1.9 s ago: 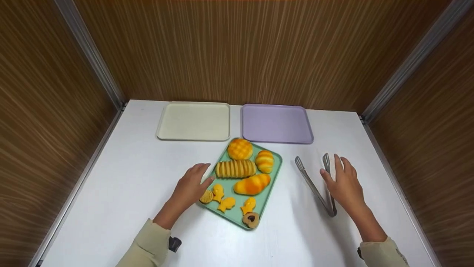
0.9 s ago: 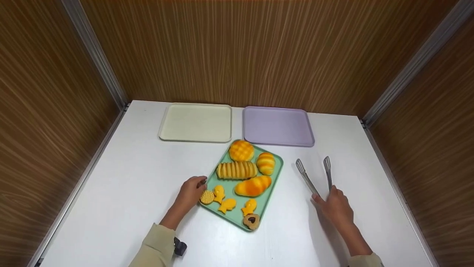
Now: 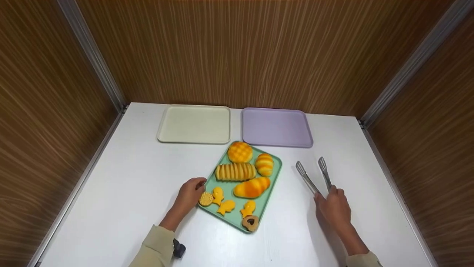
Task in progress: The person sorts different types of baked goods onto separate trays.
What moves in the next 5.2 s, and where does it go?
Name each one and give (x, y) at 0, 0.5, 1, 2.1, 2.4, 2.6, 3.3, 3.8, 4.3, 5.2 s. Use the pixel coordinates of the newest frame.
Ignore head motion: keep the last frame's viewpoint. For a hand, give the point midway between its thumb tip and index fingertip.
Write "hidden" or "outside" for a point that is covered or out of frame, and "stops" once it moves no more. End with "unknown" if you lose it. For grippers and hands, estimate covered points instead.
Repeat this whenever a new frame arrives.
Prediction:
metal tongs: (320, 187) (313, 185) (302, 183) (282, 179) (282, 179) (282, 178) (289, 173) (295, 168) (310, 156) (312, 150)
small striped croissant roll: (264, 165) (264, 165) (264, 165) (264, 165) (264, 165) (265, 163) (271, 157) (279, 152) (296, 141) (303, 136)
right hand: (330, 188) (324, 186) (310, 184) (293, 183) (293, 183) (292, 183) (298, 179) (306, 176) (318, 165) (319, 158)

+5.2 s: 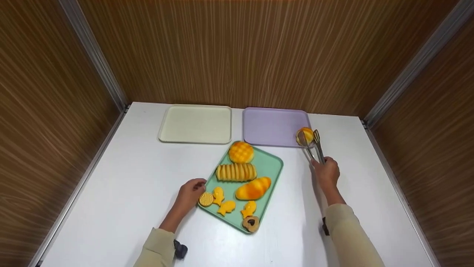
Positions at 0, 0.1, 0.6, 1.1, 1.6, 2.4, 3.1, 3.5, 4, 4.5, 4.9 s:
metal tongs: (314, 151) (314, 151) (316, 150) (308, 152) (283, 162) (265, 159) (261, 156) stops
right hand: (321, 158) (321, 158) (323, 158) (315, 161) (295, 171) (279, 165) (276, 159) stops

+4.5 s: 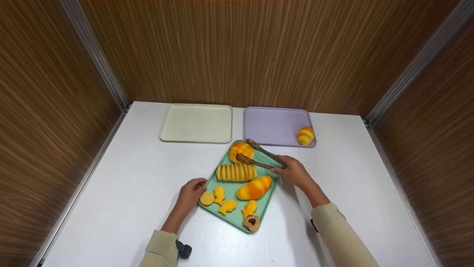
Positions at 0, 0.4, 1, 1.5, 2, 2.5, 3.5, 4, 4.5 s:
metal tongs: (261, 157) (262, 156) (261, 156) (262, 158) (263, 157) (269, 154) (289, 143) (294, 141) (296, 141)
round checkered bun: (241, 153) (241, 153) (242, 153) (243, 152) (244, 151) (249, 146) (272, 134) (280, 132) (283, 132)
right hand: (276, 160) (276, 160) (275, 160) (276, 163) (277, 163) (282, 161) (300, 154) (305, 151) (306, 149)

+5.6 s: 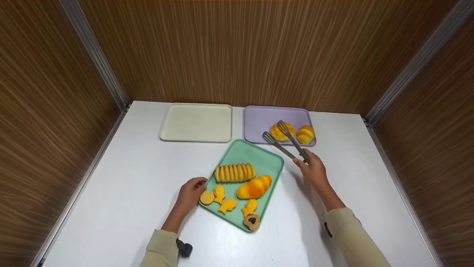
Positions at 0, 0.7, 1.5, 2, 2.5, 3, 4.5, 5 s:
metal tongs: (287, 144) (276, 156) (267, 168) (265, 171) (268, 166) (269, 166) (278, 158) (288, 152)
long ridged bread: (235, 173) (235, 173) (235, 173) (235, 173) (240, 166) (241, 163) (250, 151) (264, 142)
right hand: (301, 153) (292, 162) (284, 170) (281, 170) (284, 169) (286, 168) (294, 164) (303, 158)

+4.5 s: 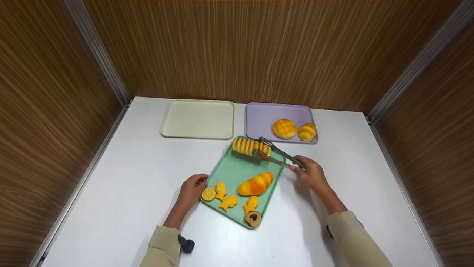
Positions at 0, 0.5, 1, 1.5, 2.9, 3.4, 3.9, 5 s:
metal tongs: (279, 155) (290, 149) (291, 146) (293, 142) (286, 132) (287, 138) (289, 148) (286, 178)
long ridged bread: (252, 148) (265, 139) (270, 135) (272, 130) (268, 122) stops
right hand: (296, 161) (305, 156) (306, 153) (306, 150) (297, 142) (301, 148) (306, 155) (303, 177)

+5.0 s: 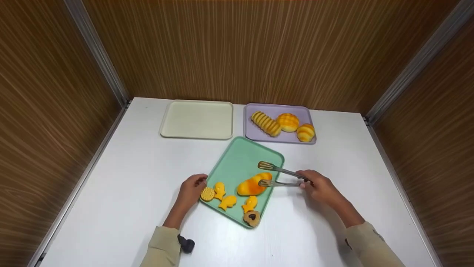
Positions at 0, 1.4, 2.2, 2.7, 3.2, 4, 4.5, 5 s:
metal tongs: (285, 178) (283, 180) (283, 180) (285, 172) (286, 161) (290, 148) (289, 145) (292, 141)
long orange croissant: (254, 185) (254, 182) (254, 179) (257, 168) (261, 154) (269, 138) (269, 136) (273, 131)
right hand: (301, 177) (298, 176) (299, 178) (301, 173) (303, 166) (306, 155) (305, 153) (305, 150)

